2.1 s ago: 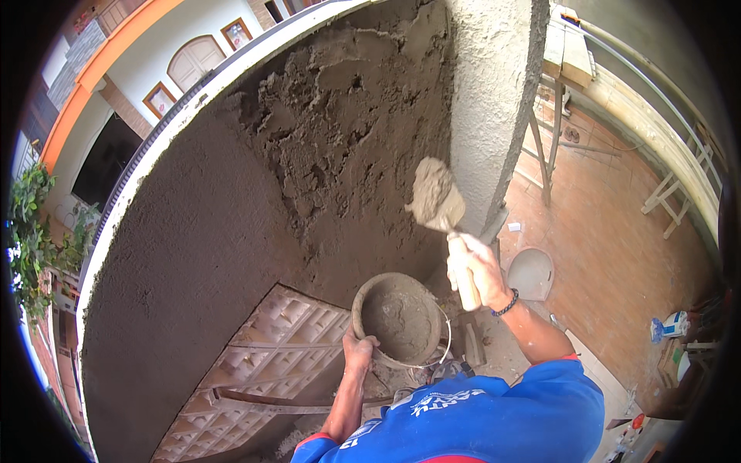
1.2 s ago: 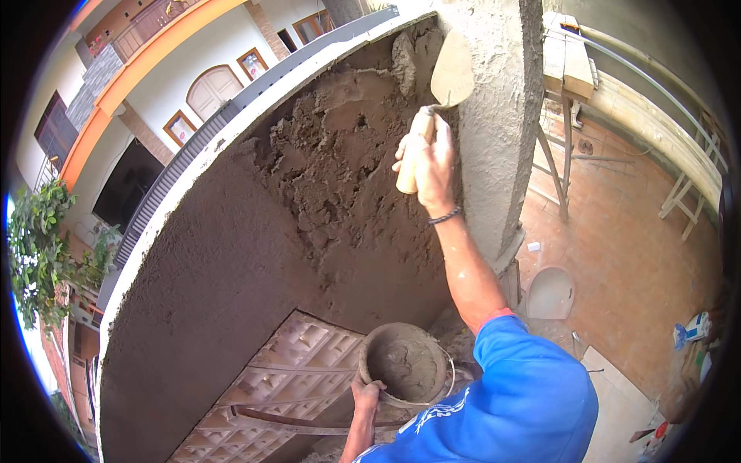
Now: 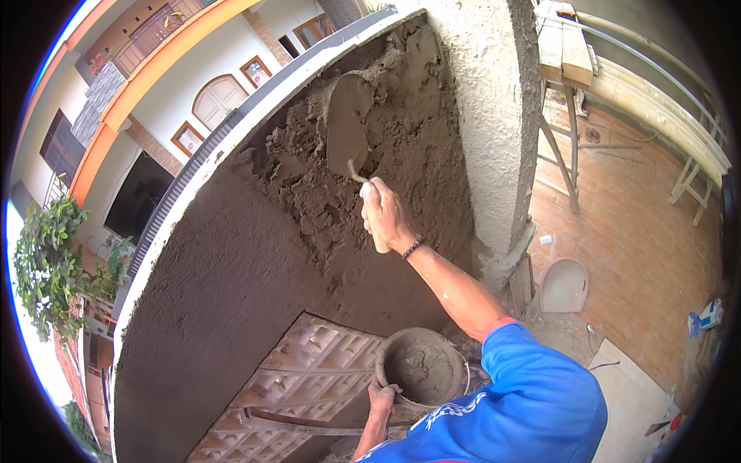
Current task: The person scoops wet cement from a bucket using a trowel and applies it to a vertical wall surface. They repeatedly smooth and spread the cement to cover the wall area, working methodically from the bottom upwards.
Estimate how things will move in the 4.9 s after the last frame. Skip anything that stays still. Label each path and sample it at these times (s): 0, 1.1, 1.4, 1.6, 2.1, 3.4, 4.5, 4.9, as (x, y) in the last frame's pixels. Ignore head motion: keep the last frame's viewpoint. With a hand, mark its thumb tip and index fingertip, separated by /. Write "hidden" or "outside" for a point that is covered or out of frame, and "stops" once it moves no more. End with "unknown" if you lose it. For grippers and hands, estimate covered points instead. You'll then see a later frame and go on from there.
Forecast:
metal trowel with wooden handle: (351, 153) (350, 223) (386, 111) (395, 82) (437, 165) (415, 156) (342, 151) (411, 255)
right hand: (367, 183)/(367, 200) (377, 246)/(381, 239) (417, 128)/(425, 124) (427, 94)/(434, 90) (448, 182)/(450, 190) (424, 179)/(424, 192) (354, 172)/(356, 190) (425, 286)/(428, 279)

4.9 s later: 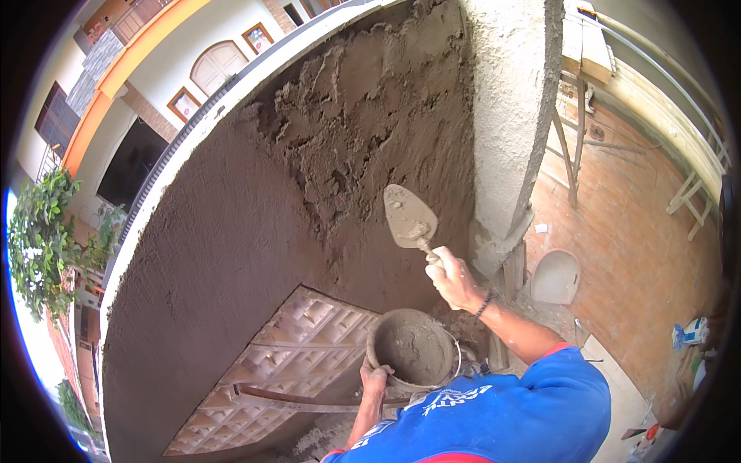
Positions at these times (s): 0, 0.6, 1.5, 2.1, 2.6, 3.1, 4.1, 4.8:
metal trowel with wooden handle: (418, 233) (467, 305) (467, 341) (474, 266) (436, 85) (359, 111) (400, 56) (388, 46)
cement-coated bucket with wire handle: (412, 350) (425, 322) (434, 325) (428, 312) (422, 318) (415, 328) (408, 333) (407, 338)
left hand: (390, 370)/(382, 352) (404, 344)/(398, 320) (410, 334)/(406, 305) (398, 332)/(390, 299) (395, 337)/(388, 309) (391, 349)/(379, 323) (385, 354)/(375, 333) (386, 360)/(375, 339)
right hand: (430, 266)/(433, 259) (496, 324)/(493, 310) (498, 337)/(484, 328) (493, 278)/(496, 255) (491, 128)/(488, 105) (420, 131)/(410, 110) (435, 83)/(432, 74) (423, 56)/(422, 55)

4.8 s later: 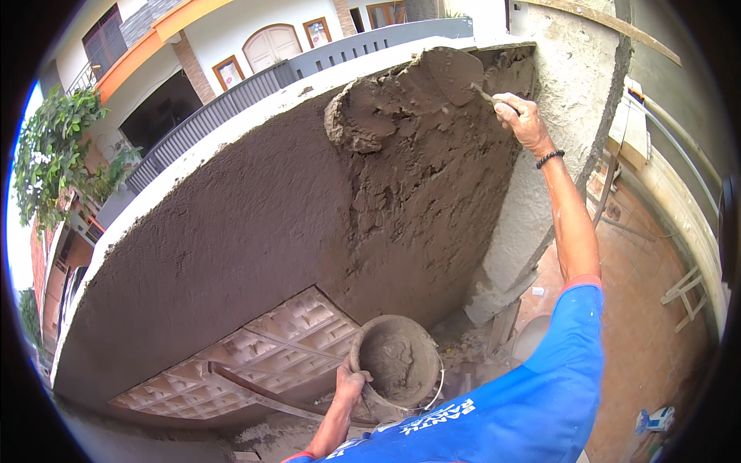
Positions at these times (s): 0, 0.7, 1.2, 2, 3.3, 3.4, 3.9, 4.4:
metal trowel with wooden handle: (467, 83) (413, 168) (385, 174) (460, 103) (409, 175) (386, 185) (403, 201) (381, 241)
right hand: (496, 104)/(494, 102) (435, 195)/(437, 190) (400, 225)/(413, 210) (480, 132)/(478, 135) (429, 202)/(423, 214) (399, 213)/(401, 222) (419, 230)/(417, 238) (402, 259)/(411, 256)

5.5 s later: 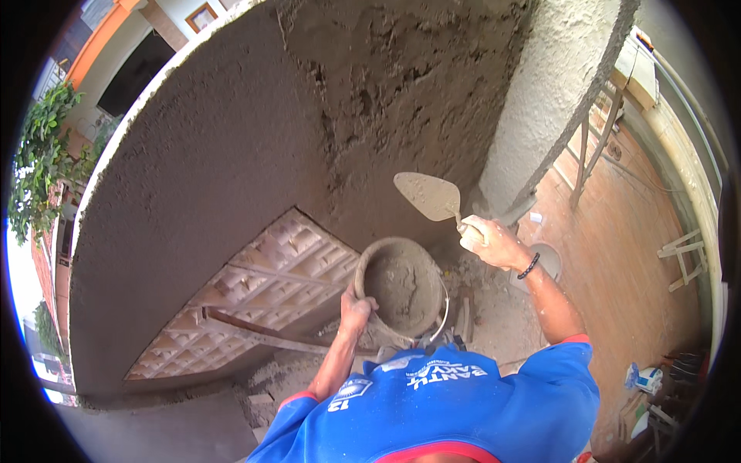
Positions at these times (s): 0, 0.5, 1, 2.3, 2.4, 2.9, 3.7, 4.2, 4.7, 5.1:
metal trowel with wooden handle: (442, 203) (434, 283) (435, 286) (557, 25) (538, 50) outside (439, 27) (526, 8) (489, 77) (515, 37)
cement-coated bucket with wire handle: (399, 288) (414, 268) (417, 278) (394, 299) stops
left hand: (375, 304)/(370, 276) (386, 284)/(383, 253) (389, 295)/(387, 265) (368, 315)/(362, 294) (369, 314)/(363, 293) stops
right hand: (465, 241)/(463, 226) (460, 296)/(462, 291) (456, 308)/(461, 314) (524, 40)/(521, 26) (532, 72)/(519, 62) (513, 13)/(492, 13) (459, 52)/(442, 63) (534, 22)/(521, 31) (497, 94)/(483, 103) (526, 59)/(509, 68)

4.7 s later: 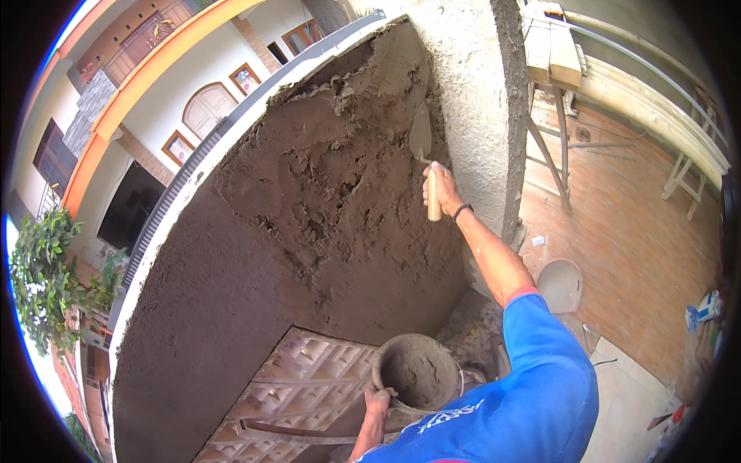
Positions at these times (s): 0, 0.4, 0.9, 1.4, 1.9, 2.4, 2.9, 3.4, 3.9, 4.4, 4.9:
metal trowel with wooden handle: (423, 150) (425, 103) (435, 242) (449, 321) (436, 371) (437, 226) (448, 114) (422, 145) (335, 110) (284, 160) (375, 163)
cement-coated bucket with wire handle: (417, 374) (417, 375) (417, 370) (421, 350) (422, 357) (416, 358) (407, 375) stops
left hand: (394, 393)/(388, 375) (395, 395)/(386, 376) (394, 390)/(386, 370) (397, 372)/(389, 347) (401, 372)/(393, 348) (393, 376)/(386, 356) (387, 393)/(377, 372) (388, 393)/(379, 374) stops
right hand: (435, 162)/(427, 176) (442, 119)/(433, 135) (447, 257)/(446, 264) (471, 336)/(475, 328) (457, 371)/(464, 376) (451, 259)/(440, 250) (385, 135)/(413, 119) (436, 162)/(415, 160) (353, 116)/(333, 130) (297, 183)/(283, 204) (397, 187)/(400, 192)

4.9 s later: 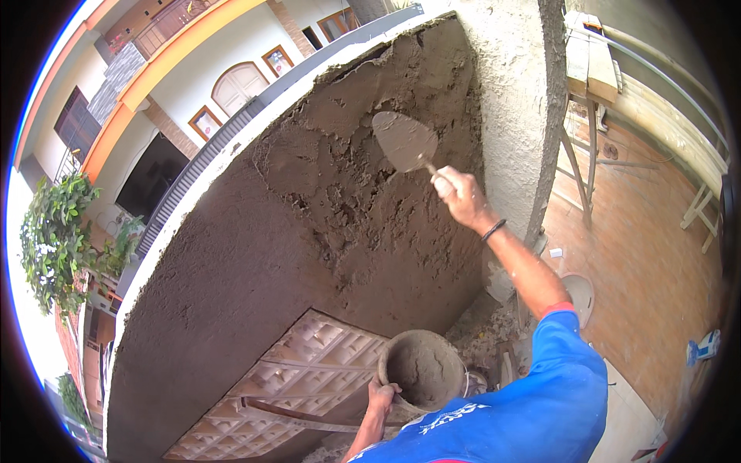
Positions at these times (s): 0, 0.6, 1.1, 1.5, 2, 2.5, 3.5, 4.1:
metal trowel with wooden handle: (416, 153) (406, 29) (407, 25) (397, 55) (368, 36) (457, 64) (457, 96) (400, 60)
right hand: (435, 180)/(437, 185) (449, 19)/(450, 10) outside (440, 41)/(436, 27) outside (487, 81)/(481, 84) (469, 104)/(454, 115) (408, 66)/(398, 80)

